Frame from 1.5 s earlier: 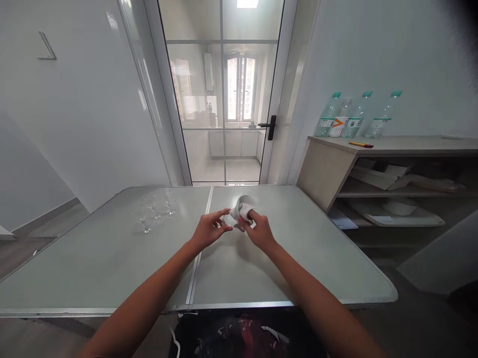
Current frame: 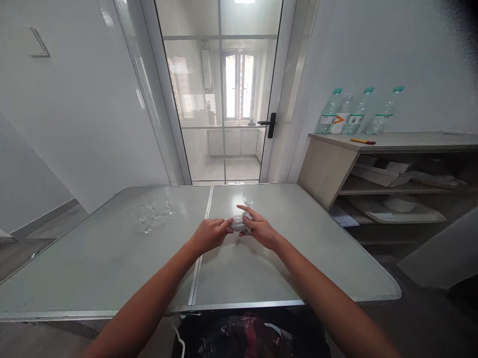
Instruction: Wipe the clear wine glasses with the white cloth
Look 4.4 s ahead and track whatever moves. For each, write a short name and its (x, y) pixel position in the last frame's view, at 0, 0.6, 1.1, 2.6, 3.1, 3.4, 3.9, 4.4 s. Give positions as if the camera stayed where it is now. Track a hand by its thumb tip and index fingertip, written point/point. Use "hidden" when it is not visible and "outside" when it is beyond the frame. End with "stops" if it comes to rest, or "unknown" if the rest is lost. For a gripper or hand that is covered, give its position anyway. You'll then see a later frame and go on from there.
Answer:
right hand: (244, 217)/(238, 207) (242, 224)/(240, 209) (246, 219)/(240, 204) (241, 225)/(232, 214) (240, 238)/(233, 219) (245, 215)/(239, 206) (243, 221)/(236, 214) (245, 219)/(239, 214)

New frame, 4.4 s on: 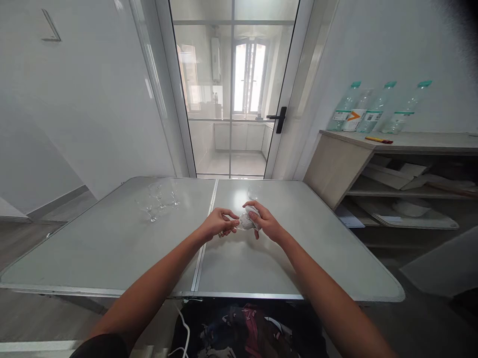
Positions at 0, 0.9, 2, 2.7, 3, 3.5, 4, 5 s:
white cloth: (249, 218) (250, 209) (249, 207) (238, 228) (237, 226) (238, 217) (254, 208) (242, 226)
clear wine glass: (243, 221) (245, 214) (245, 213) (233, 213) (234, 214) (232, 210) (230, 205) (236, 218)
left hand: (242, 221)/(238, 222) (244, 221)/(225, 216) (242, 214)/(235, 217) (237, 213)/(235, 202) (238, 212)/(236, 206) (235, 215)/(232, 200) (233, 214)/(228, 196) (240, 226)/(237, 205)
right hand: (249, 213)/(243, 208) (260, 210)/(250, 201) (258, 202)/(248, 208) (236, 221)/(237, 223) (236, 226)/(236, 223) (237, 223)/(237, 221) (258, 203)/(256, 207) (243, 213)/(241, 215)

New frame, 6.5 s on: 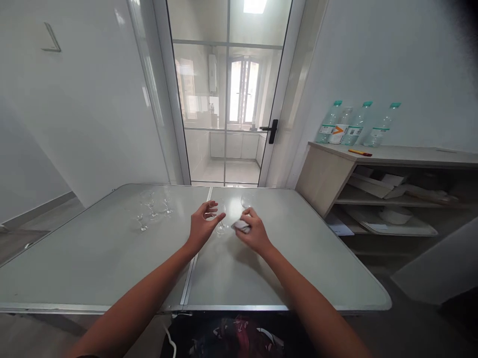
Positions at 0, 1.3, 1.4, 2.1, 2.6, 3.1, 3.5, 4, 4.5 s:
white cloth: (241, 226) (282, 237) (283, 236) (239, 232) (247, 247) (235, 216) (225, 222) (227, 233) (225, 237)
clear wine glass: (221, 219) (265, 210) (266, 209) (264, 205) stops
clear wine glass: (140, 218) (140, 218) (140, 218) (140, 218) (130, 213) (210, 223) (214, 224) (218, 237) (213, 246)
left hand: (224, 215)/(217, 204) (229, 224)/(223, 210) (229, 224)/(223, 211) (136, 208)/(109, 203) (147, 209)/(130, 208) (216, 230)/(214, 212) (218, 233)/(215, 215) (228, 247)/(228, 228) (222, 243)/(222, 247)
right hand: (238, 228)/(238, 227) (262, 236)/(260, 230) (262, 233)/(261, 227) (238, 223)/(235, 224) (239, 223)/(243, 234) (236, 220)/(237, 219) (229, 235)/(227, 226) (229, 234)/(229, 226) (225, 248)/(226, 239)

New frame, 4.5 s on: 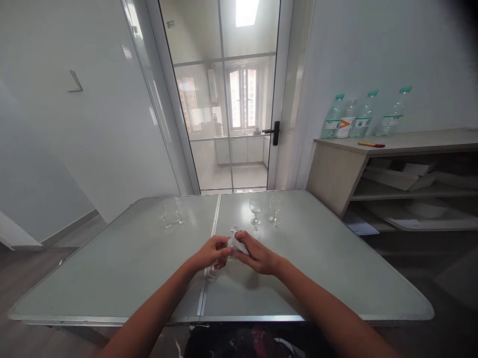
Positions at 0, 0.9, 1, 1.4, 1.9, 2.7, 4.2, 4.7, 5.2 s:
left hand: (234, 250)/(235, 254) (239, 250)/(237, 253) (241, 255)/(237, 241) (234, 242)/(235, 258) (237, 252)/(236, 239) (234, 241)/(238, 256) (240, 254)/(238, 237) (240, 256)/(238, 243) (235, 244)/(234, 255)
right hand: (238, 255)/(237, 246) (237, 244)/(237, 242) (239, 235)/(237, 237) (238, 242)/(235, 242) (239, 232)/(235, 233) (242, 235)/(232, 226) (238, 239)/(230, 230) (238, 235)/(229, 235) (241, 242)/(235, 237)

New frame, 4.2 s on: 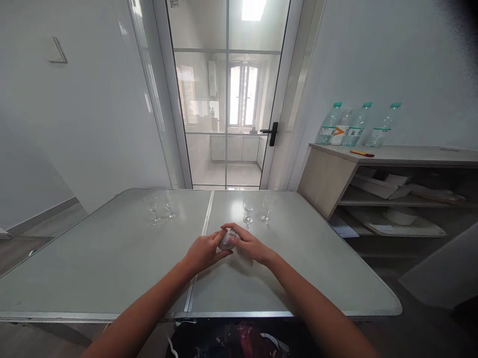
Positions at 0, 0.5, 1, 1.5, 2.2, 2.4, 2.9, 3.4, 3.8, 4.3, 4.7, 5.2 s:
white cloth: (229, 240) (232, 246) (232, 243) (239, 227) (242, 240) (241, 235) (242, 216) (243, 254) (240, 222) (233, 240) (234, 221) (239, 244)
clear wine glass: (223, 244) (222, 246) (218, 252) (230, 230) (232, 235) (232, 238) (230, 228) (238, 251) (230, 227) (233, 245) (229, 226) (233, 241)
left hand: (231, 251)/(230, 234) (231, 253)/(229, 240) (228, 241)/(226, 252) (226, 237)/(225, 226) (229, 244)/(221, 250) (230, 242)/(225, 253) (226, 236)/(220, 245) (231, 256)/(228, 254) (226, 233)/(224, 243) (230, 252)/(228, 257) (225, 234)/(222, 242) (231, 249)/(226, 254)
right hand: (231, 236)/(223, 227) (231, 233)/(222, 232) (235, 239)/(228, 234) (235, 227)/(235, 219) (242, 221)/(237, 224) (242, 225)/(238, 223) (248, 226)/(246, 215) (235, 228)/(234, 244) (244, 227)/(240, 210) (235, 229)/(232, 238) (245, 225)/(238, 212) (238, 233)/(231, 232)

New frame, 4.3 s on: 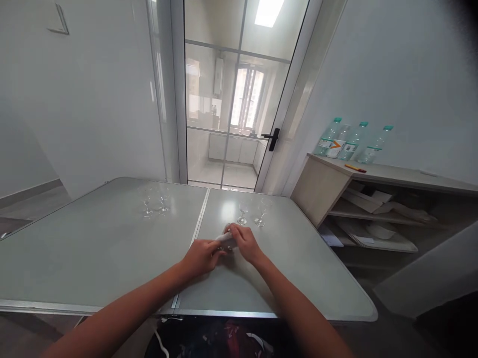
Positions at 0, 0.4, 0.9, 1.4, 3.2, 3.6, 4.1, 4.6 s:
white cloth: (226, 240) (229, 221) (232, 244) (233, 252) (232, 242) (241, 245) (232, 227) (227, 232)
clear wine glass: (225, 245) (223, 226) (226, 241) (232, 245) (229, 243) (228, 234) (224, 230) (220, 233)
left hand: (222, 252)/(219, 256) (219, 232)/(215, 240) (223, 248)/(217, 254) (225, 248)/(218, 254) (223, 248)/(217, 257) (221, 243)/(217, 250) (219, 238)/(215, 246) (219, 239)/(215, 249)
right hand: (230, 229)/(225, 238) (240, 226)/(234, 212) (232, 233)/(225, 231) (237, 224)/(230, 232) (234, 225)/(232, 237) (240, 219)/(239, 232) (238, 224)/(230, 214) (226, 234)/(223, 234)

